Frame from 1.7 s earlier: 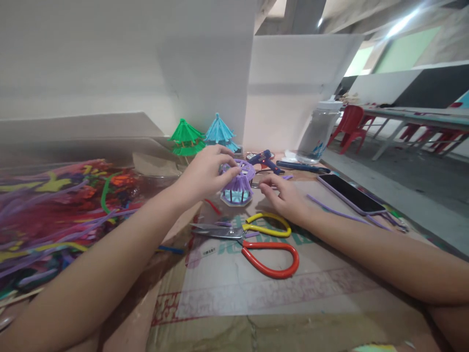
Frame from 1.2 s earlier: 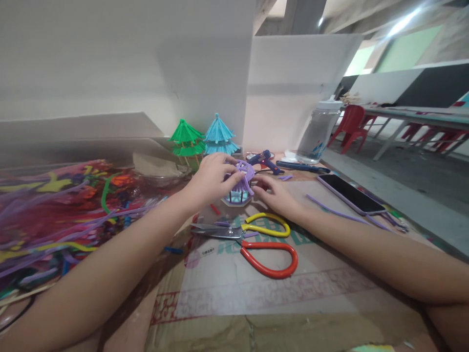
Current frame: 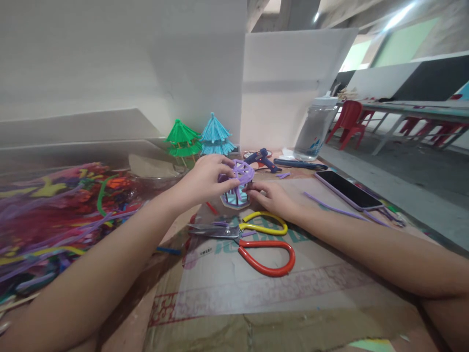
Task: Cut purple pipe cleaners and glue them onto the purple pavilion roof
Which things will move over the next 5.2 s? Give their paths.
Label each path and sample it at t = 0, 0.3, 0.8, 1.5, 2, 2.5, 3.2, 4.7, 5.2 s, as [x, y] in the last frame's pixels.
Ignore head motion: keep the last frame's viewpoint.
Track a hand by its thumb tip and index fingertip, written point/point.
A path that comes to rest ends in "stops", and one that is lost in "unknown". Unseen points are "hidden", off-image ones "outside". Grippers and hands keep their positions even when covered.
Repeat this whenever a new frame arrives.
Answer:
small metal snips: hidden hidden hidden hidden hidden hidden hidden [264, 151] [253, 175]
left hand: [240, 182]/[235, 184] [236, 177]/[234, 184] [231, 164]/[230, 169] [231, 169]/[233, 170] [240, 176]/[238, 182] [239, 180]/[234, 184] [237, 186]/[236, 185] unknown
right hand: [248, 192]/[244, 197] [247, 193]/[244, 198] [252, 188]/[248, 193] [256, 186]/[249, 186] [250, 190]/[247, 196] [248, 191]/[246, 197] [249, 191]/[246, 196] [265, 154]/[255, 149] [259, 172]/[249, 172]

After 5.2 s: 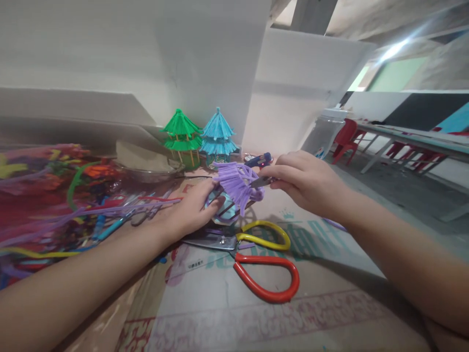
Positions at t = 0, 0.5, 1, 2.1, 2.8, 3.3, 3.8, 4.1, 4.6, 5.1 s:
small metal snips: [261, 182] [256, 184] [256, 185] [255, 189] [260, 184] [257, 189] [259, 182] [262, 185] [258, 187] [257, 187]
left hand: [223, 199]/[225, 191] [224, 199]/[226, 192] [225, 198]/[227, 189] [228, 201]/[230, 190] [229, 201]/[231, 188] [229, 201]/[231, 187] [229, 201]/[230, 191] [228, 200]/[229, 181] stops
right hand: [269, 179]/[257, 177] [265, 181]/[255, 179] [265, 181]/[255, 178] [263, 186]/[254, 182] [268, 182]/[256, 179] [263, 188]/[254, 183] [269, 179]/[255, 176] [271, 180]/[258, 180] [266, 186]/[255, 180] [266, 187]/[255, 181]

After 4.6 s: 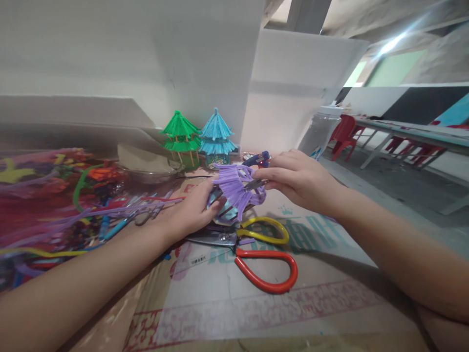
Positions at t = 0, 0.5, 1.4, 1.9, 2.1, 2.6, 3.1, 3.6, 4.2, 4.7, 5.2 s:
small metal snips: [256, 184] [255, 184] [258, 182] [255, 183] [255, 185] [255, 184] [265, 183] [258, 184] stops

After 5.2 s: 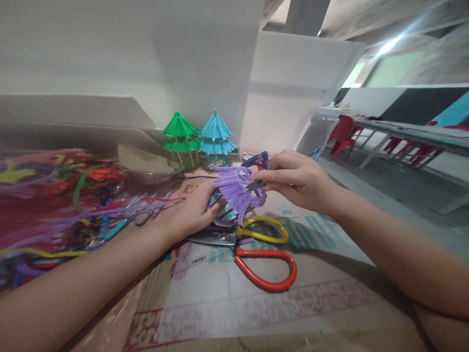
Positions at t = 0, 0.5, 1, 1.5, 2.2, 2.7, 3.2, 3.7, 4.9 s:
purple pipe-cleaner pavilion: [237, 193] [237, 193] [237, 193] [237, 192] [233, 190] [229, 183] [233, 188] stops
small metal snips: [257, 185] [255, 188] [255, 188] [260, 198] [297, 209] [291, 181] [277, 182] [269, 176] [265, 176]
left hand: [229, 200]/[230, 185] [230, 200]/[229, 187] [229, 200]/[229, 187] [223, 199]/[226, 181] [221, 198]/[227, 184] [222, 192]/[224, 175] [225, 194]/[224, 180] stops
right hand: [264, 183]/[251, 181] [261, 186]/[248, 182] [259, 187]/[249, 183] [268, 199]/[254, 187] [266, 190]/[262, 190] [268, 176]/[265, 176] [269, 181]/[263, 173] [260, 183]/[260, 173] [263, 181]/[252, 172]

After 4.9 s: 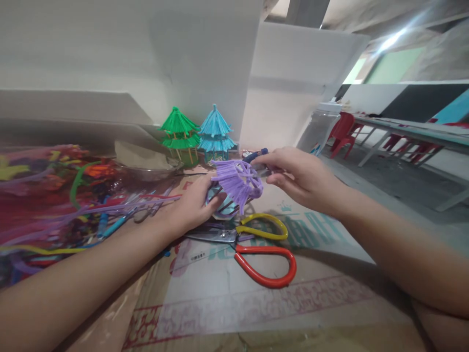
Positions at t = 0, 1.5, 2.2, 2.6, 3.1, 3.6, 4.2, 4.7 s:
small metal snips: [265, 172] [254, 187] [252, 189] [254, 189] [274, 213] [262, 226] [268, 189] [266, 192]
right hand: [263, 177]/[252, 168] [259, 186]/[251, 181] [257, 190]/[251, 182] [258, 189]/[251, 183] [260, 192]/[250, 192] [259, 197]/[250, 205] [246, 197]/[249, 195] [248, 200]/[247, 206]

